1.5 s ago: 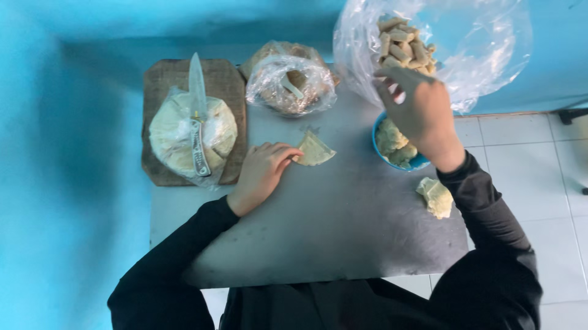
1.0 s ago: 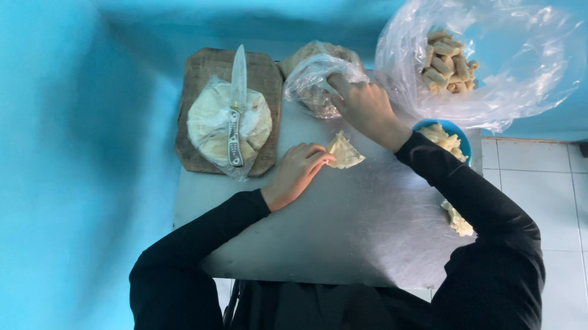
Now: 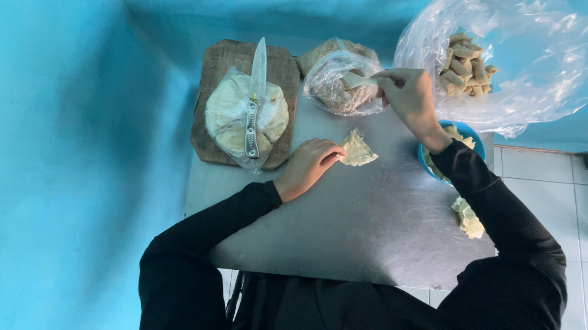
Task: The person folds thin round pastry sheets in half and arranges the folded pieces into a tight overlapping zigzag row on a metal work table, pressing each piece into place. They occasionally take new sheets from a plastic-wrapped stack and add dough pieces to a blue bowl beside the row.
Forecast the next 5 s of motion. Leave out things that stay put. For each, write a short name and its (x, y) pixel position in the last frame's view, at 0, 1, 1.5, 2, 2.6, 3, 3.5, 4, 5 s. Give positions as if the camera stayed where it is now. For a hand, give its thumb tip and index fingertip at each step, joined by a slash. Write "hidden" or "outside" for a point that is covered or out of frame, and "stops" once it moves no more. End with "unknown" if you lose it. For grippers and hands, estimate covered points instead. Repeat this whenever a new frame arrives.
small white plastic spoon: (361, 81) (417, 160) (423, 158) (428, 145) (428, 146) (406, 49) (396, 49) (420, 128) (408, 141)
triangular pastry sheet: (356, 150) (432, 165) (460, 158) (463, 141) (466, 126) (438, 121) (431, 135) (474, 147) (477, 134)
left hand: (338, 159)/(341, 153) (411, 172)/(407, 164) (440, 163)/(433, 154) (441, 153)/(436, 144) (444, 140)/(439, 132) (412, 133)/(410, 127) (404, 150)/(403, 140) (445, 163)/(438, 154) (449, 146)/(447, 135)
right hand: (383, 80)/(374, 79) (477, 181)/(460, 171) (499, 194)/(492, 172) (509, 178)/(509, 157) (523, 160)/(506, 145) (495, 40)/(489, 23) (482, 12)/(466, 9) (563, 126)/(537, 121) (518, 154)/(503, 142)

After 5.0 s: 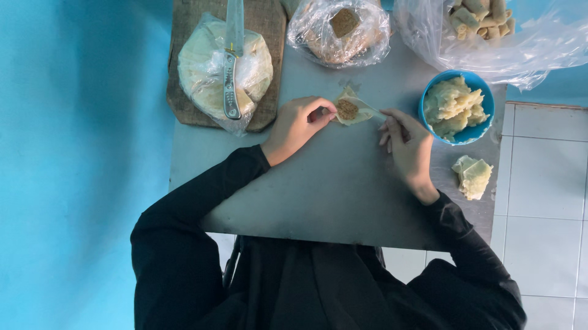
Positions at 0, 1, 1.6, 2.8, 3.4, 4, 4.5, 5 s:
small white plastic spoon: (367, 105) (344, 23) stops
triangular pastry sheet: (350, 108) (349, 115) (366, 84) (360, 57) (366, 56) (366, 55) (367, 55) (366, 65)
left hand: (334, 116)/(332, 109) (330, 128)/(334, 119) (349, 106)/(358, 92) (339, 83)/(352, 72) (343, 83)/(357, 71) (344, 81)/(357, 69) (356, 84)/(359, 69) (359, 95)/(358, 81)
right hand: (390, 120)/(384, 111) (375, 71)/(374, 56) (383, 106)/(382, 97) (369, 78)/(371, 65) (376, 83)/(372, 67) (387, 80)/(376, 69) (382, 76)/(378, 64) (377, 84)/(378, 74)

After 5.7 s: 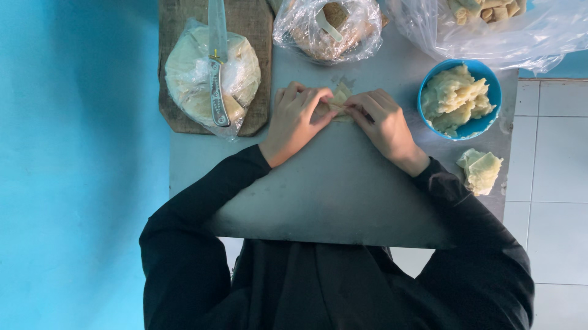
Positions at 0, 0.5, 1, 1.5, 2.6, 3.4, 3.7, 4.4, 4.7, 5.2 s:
triangular pastry sheet: (339, 101) (339, 100) (337, 106) (336, 113) (331, 104) (327, 98) (324, 95) (322, 89) (323, 89) (321, 97)
left hand: (331, 114)/(330, 98) (329, 119)/(332, 109) (331, 124)/(328, 118) (329, 121)/(320, 115) (324, 114)/(318, 108) (324, 109)/(320, 105) (320, 104)/(314, 101) (319, 99)/(314, 92) (319, 98)/(315, 90) (312, 117)/(304, 98)
right hand: (349, 113)/(352, 103) (357, 127)/(344, 110) (348, 123)/(341, 115) (346, 121)/(344, 117) (341, 112)/(337, 105) (334, 111)/(332, 103) (331, 103)/(329, 96) (331, 99)/(326, 88) (333, 99)/(328, 88) (340, 107)/(324, 88)

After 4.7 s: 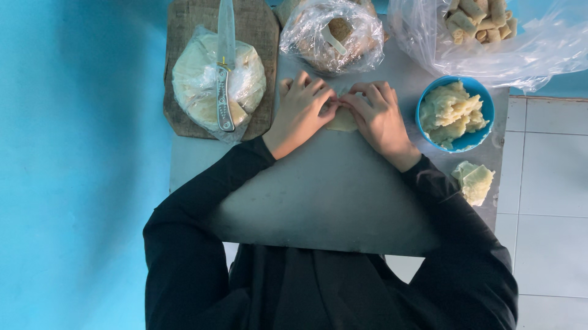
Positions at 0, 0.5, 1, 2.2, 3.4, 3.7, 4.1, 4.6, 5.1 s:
small white plastic spoon: (334, 40) (334, 40) (334, 40) (334, 40) (369, 62) (400, 129) (401, 153) (391, 142) (387, 134)
triangular pastry sheet: (342, 121) (342, 121) (334, 141) (362, 164) (334, 181) (377, 188) (412, 196) (389, 170) (383, 159)
left hand: (334, 107)/(331, 100) (327, 124)/(321, 106) (318, 140)/(313, 131) (334, 165)/(342, 158) (315, 177)/(317, 171) (352, 180)/(350, 172) (378, 183)/(373, 173) (362, 162)/(360, 152) (357, 155)/(356, 146)
right hand: (347, 108)/(343, 98) (354, 116)/(341, 98) (338, 107)/(338, 95) (367, 76)/(376, 53) (405, 89)/(399, 88) (450, 171)/(443, 158) (451, 197)/(448, 186) (438, 180)/(433, 167) (429, 169)/(423, 155)

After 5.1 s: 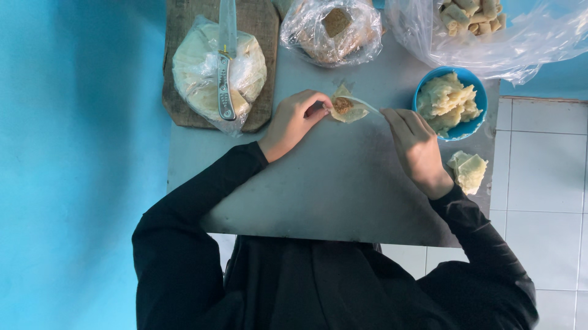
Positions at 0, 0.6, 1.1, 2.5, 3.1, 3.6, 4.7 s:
small white plastic spoon: (359, 102) (360, 101) (363, 84) (339, 28) stops
triangular pastry sheet: (346, 106) (345, 102) (336, 105) (360, 75) (358, 61) (358, 61) (364, 73)
left hand: (328, 113)/(327, 103) (326, 110)/(327, 100) (319, 111)/(320, 102) (341, 92)/(352, 82) (337, 81)/(349, 70) (337, 80)/(350, 70) (358, 85)/(357, 78)
right hand: (392, 124)/(385, 108) (390, 120)/(382, 106) (387, 98)/(382, 89) (376, 88)/(374, 73) (368, 81)/(364, 65) (374, 84)/(363, 67) (370, 86)/(374, 77)

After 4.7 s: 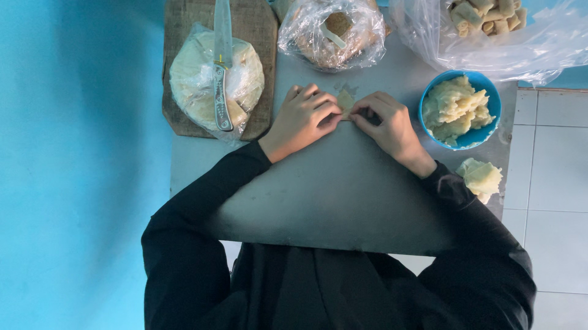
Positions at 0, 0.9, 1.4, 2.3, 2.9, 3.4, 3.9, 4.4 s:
triangular pastry sheet: (345, 105) (341, 113) (343, 116) (341, 123) (342, 124) (338, 118) (334, 113) (336, 114)
left hand: (338, 119)/(337, 113) (326, 125)/(331, 116) (336, 133)/(334, 123) (326, 138)/(333, 132) (337, 129)/(333, 124) (329, 133)/(328, 120) (329, 126)/(327, 117) (331, 125)/(330, 116)
right hand: (354, 118)/(357, 109) (354, 127)/(351, 119) (353, 125)/(356, 116) (351, 146)/(348, 136) (356, 130)/(353, 124) (345, 133)/(347, 123) (340, 127)/(340, 117) (343, 119)/(340, 108)

